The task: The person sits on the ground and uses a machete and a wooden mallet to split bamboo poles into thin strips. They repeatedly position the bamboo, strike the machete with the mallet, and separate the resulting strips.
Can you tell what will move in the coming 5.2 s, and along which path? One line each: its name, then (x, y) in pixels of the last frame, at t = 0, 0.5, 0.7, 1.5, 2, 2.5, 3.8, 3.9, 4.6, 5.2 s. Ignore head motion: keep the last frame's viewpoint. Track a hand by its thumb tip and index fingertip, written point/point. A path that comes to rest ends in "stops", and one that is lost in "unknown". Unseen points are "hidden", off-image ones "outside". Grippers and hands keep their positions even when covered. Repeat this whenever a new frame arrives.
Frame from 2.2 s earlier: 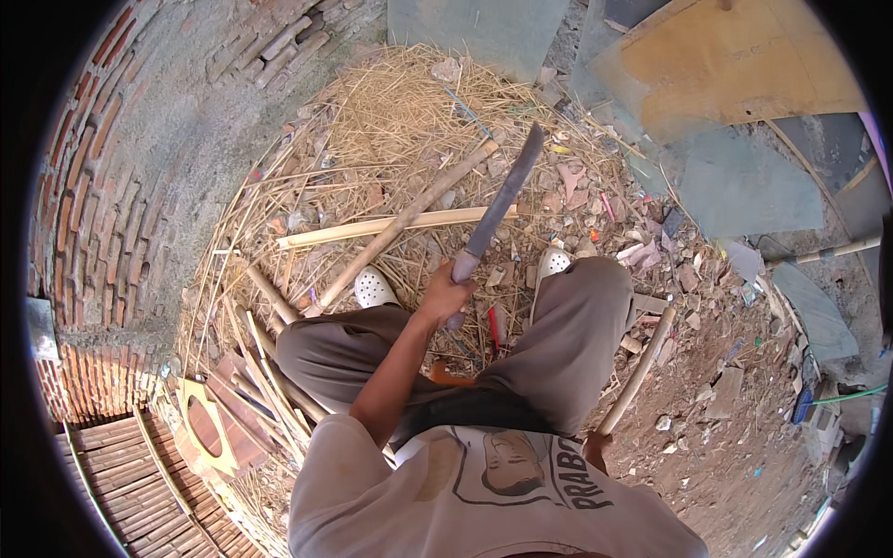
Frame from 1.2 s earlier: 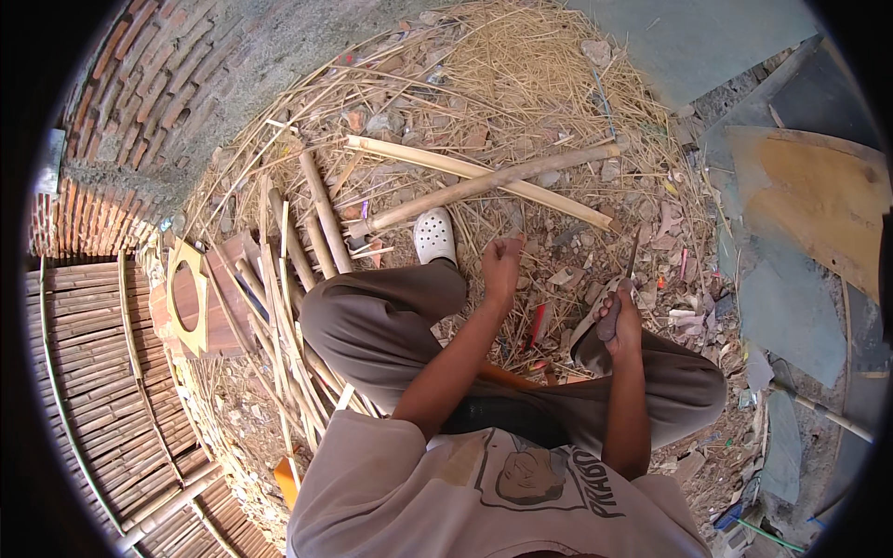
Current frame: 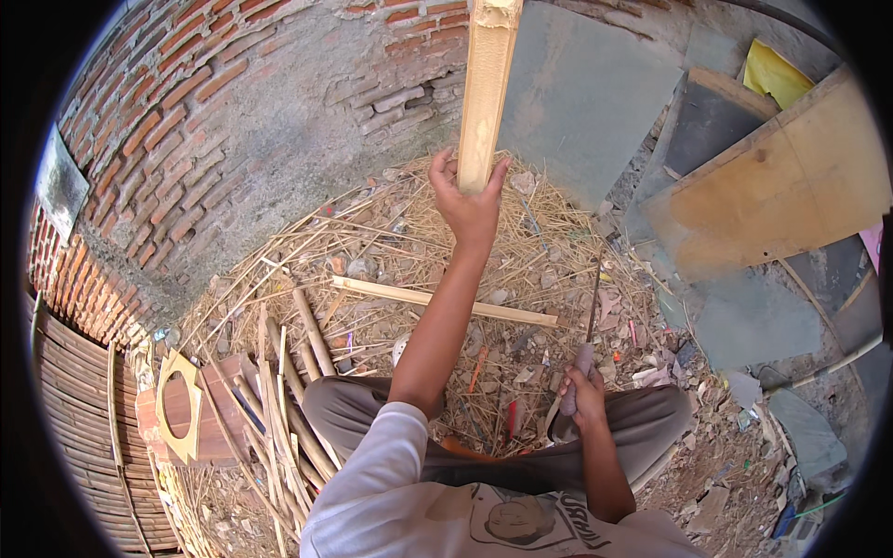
machete with a purple handle: (589, 335) (655, 345) (669, 321) (599, 276) (602, 278) (601, 270) (671, 267) (660, 266) (661, 278) (659, 267)
wide split bamboo piece: (486, 98) (544, 232) (536, 253) (533, 251) (533, 247) (543, 255) (558, 283) (546, 278) (541, 291) (538, 285)
left hand: (500, 161)/(459, 152) (548, 212)/(541, 214) (545, 232)/(547, 239) (551, 245)/(537, 244) (550, 249)/(539, 250) (556, 259)/(542, 255) (520, 172)/(447, 33) (815, 240)/outside (855, 284)/(767, 44) (720, 213)/(690, 90)
right hand: (568, 369)/(569, 368) (610, 439)/(617, 421) (607, 438)/(617, 426) (590, 418)/(597, 409) (595, 427)/(603, 421) (588, 402)/(600, 404) (702, 419)/(708, 415) (701, 420)/(706, 413) (715, 433)/(716, 417) (716, 428)/(723, 414)

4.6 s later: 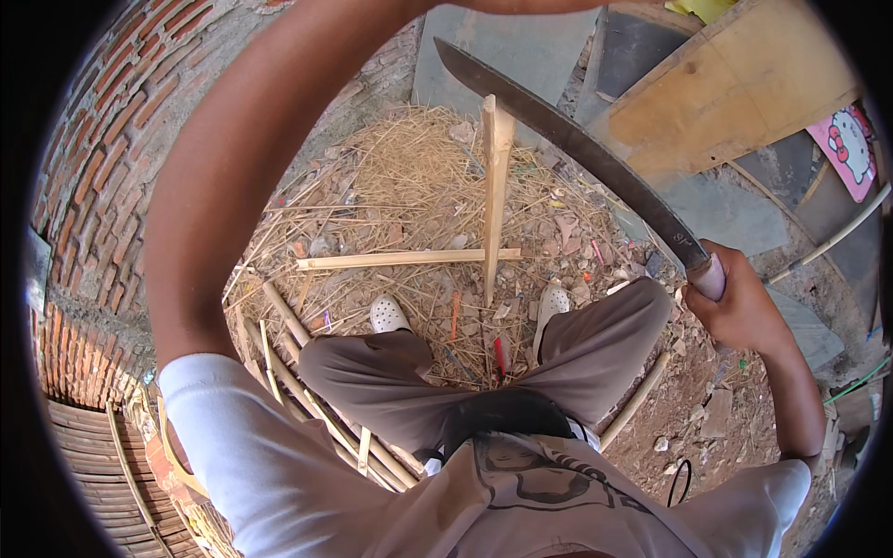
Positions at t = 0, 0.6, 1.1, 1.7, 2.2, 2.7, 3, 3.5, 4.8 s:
machete with a purple handle: (600, 160) (596, 151) (483, 193) (394, 115) (429, 115) (453, 102) (434, 109) (424, 113) (424, 154)
long wooden stick mallet: (636, 400) (636, 400) (636, 400) (636, 400) (636, 400) (759, 246) (773, 167) (869, 249) (666, 262)
wide split bamboo piece: (495, 198) (491, 193) (527, 179) (498, 182) (522, 184) (538, 191) (522, 194) (515, 192) (521, 183)
left hand: (719, 50)/outside (625, 78)/(591, 3) (492, 265)/(424, 69) (347, 230)/(325, 219) (330, 217)/(313, 218) (348, 188)/(328, 192) (330, 201)/(321, 201) (317, 197)/(311, 200) (304, 212)/(304, 207)
right hand: (694, 293)/(691, 279) (694, 286)/(697, 273) (458, 286)/(450, 254) (666, 331)/(675, 331) (590, 415)/(601, 416) (728, 318)/(733, 312) (736, 287)/(741, 267) (808, 256)/(814, 239) (702, 333)/(704, 310)

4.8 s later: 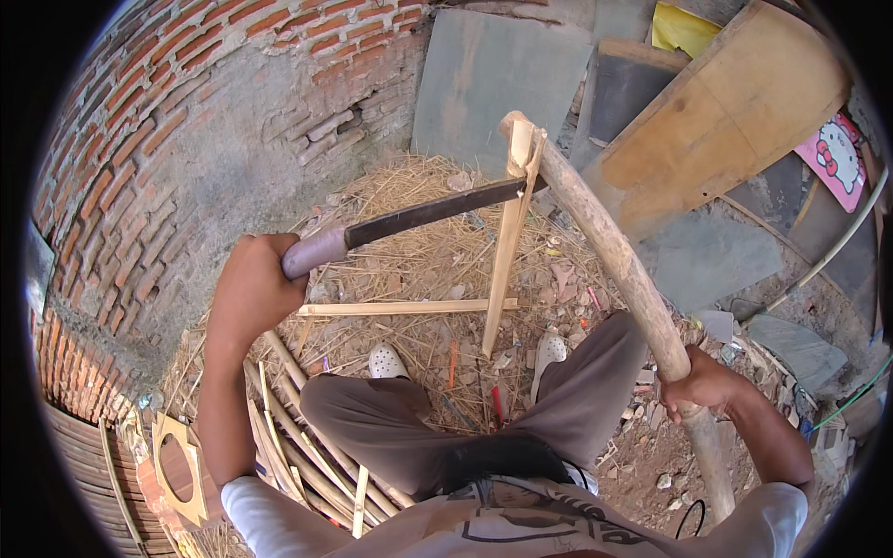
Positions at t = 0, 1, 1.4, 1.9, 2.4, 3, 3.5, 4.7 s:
machete with a purple handle: (412, 218) (418, 247) (425, 267) (477, 286) (489, 288) (502, 316) (488, 321) (489, 325)
long wooden stick mallet: (649, 310) (730, 248) (650, 290) hidden hidden hidden hidden hidden
wide split bamboo piece: (505, 244) (491, 238) (488, 240) (463, 224) (435, 230) (430, 265) (438, 261) (457, 260)
thin bamboo strip: (526, 195) (507, 212) (503, 220) (475, 190) (439, 198) (455, 236) (461, 225) (485, 221)
left hand: (297, 273)/(297, 267) (335, 300)/(333, 296) (361, 327)/(352, 320) (497, 358)/(489, 352) (551, 359)/(529, 351) (433, 140)/(393, 112) (440, 127)/(439, 119) (440, 109)/(437, 111)
right hand: (689, 373)/(690, 350) (717, 328)/(719, 309) (689, 380)/(687, 356) (589, 460)/(601, 452) (661, 349)/(661, 345) (523, 392)/(529, 392) (497, 414)/(506, 409) (492, 417)/(486, 412)

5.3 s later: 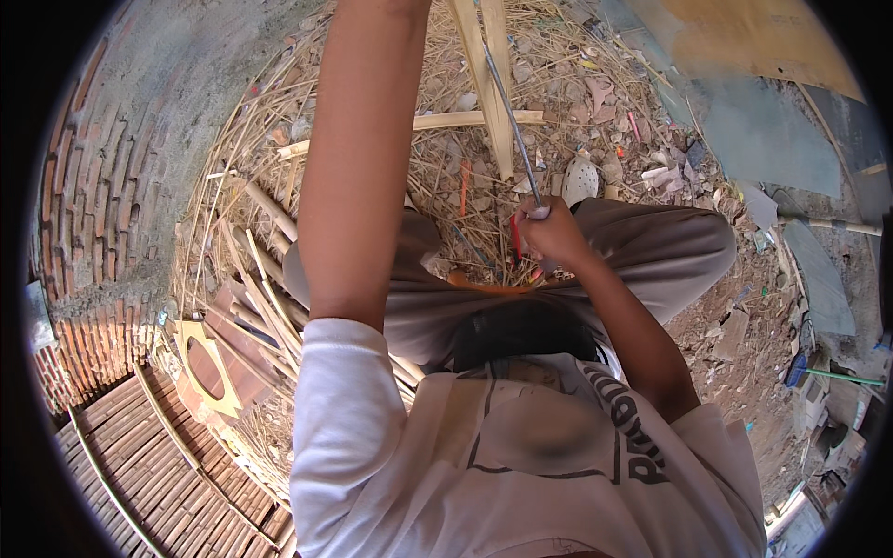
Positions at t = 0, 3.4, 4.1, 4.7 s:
machete with a purple handle: (522, 151) (525, 222) (504, 196) (509, 180)
wide split bamboo piece: (483, 77) (427, 42) (407, 31) (386, 41)
thin bamboo strip: (497, 56) (472, 85) (540, 71) (569, 70)
right hand: (520, 226)/(519, 222) (515, 232)/(527, 239) (490, 242)/(496, 243) (507, 226)/(510, 228)

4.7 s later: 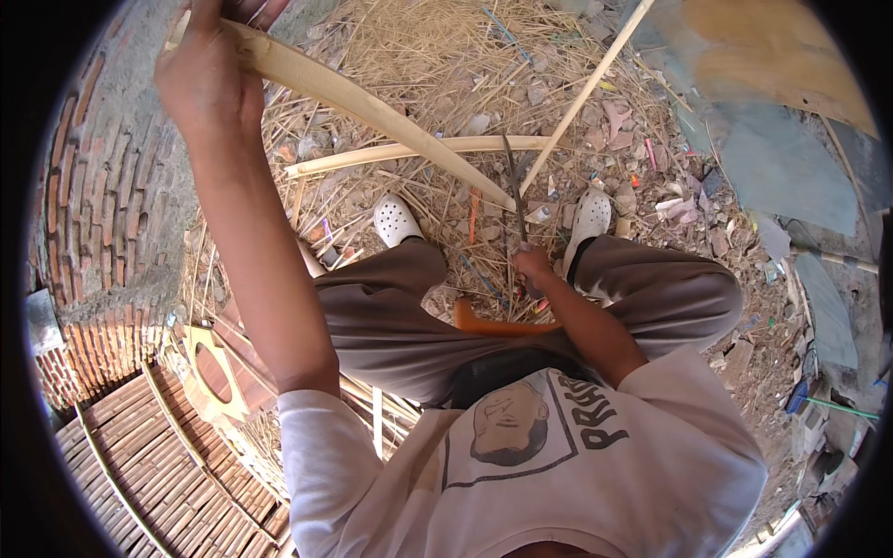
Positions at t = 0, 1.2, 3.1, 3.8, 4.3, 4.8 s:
machete with a purple handle: (519, 209) (535, 187) (317, 401) (773, 195) (856, 233) hidden
wide split bamboo piece: (374, 112) (225, 221) hidden (488, 148) (664, 89) (741, 91)
thin bamboo strip: (586, 92) (281, 377) stops
right hand: (516, 256)/(518, 259) (540, 245)/(545, 244) (380, 425)/(384, 416) (678, 155)/(662, 109) (774, 159)/(765, 142) (716, 137)/(717, 125)

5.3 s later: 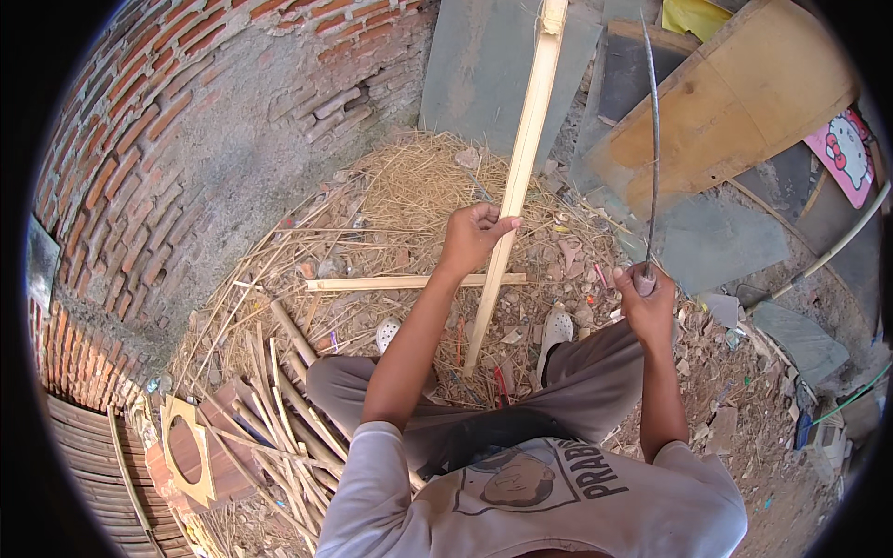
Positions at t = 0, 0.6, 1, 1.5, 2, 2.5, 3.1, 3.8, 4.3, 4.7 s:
machete with a purple handle: (654, 160) (598, 244) (610, 240) (626, 236) (600, 235) (506, 330) (517, 333) (507, 188) (509, 185) (502, 181)
wide split bamboo piece: (516, 188) (492, 212) (486, 223) (480, 227) (461, 236) (434, 204) (432, 206) (483, 211) (475, 202) (461, 194)
left hand: (517, 222)/(507, 223) (500, 220)/(489, 223) (492, 233)/(475, 239) (487, 234)/(473, 240) (472, 230)/(463, 236) (442, 203)/(435, 201) (446, 236)/(437, 236) (471, 266)/(461, 261) (468, 255)/(460, 252) (451, 243)/(450, 231)
right hand: (615, 271)/(621, 280) (666, 318)/(674, 307) (694, 284)/(692, 278) (687, 252)/(689, 249) (669, 306)/(677, 292) (534, 409)/(538, 398) (526, 389)/(531, 376) (471, 244)/(487, 230) (471, 232)/(488, 223) (462, 228)/(478, 219)

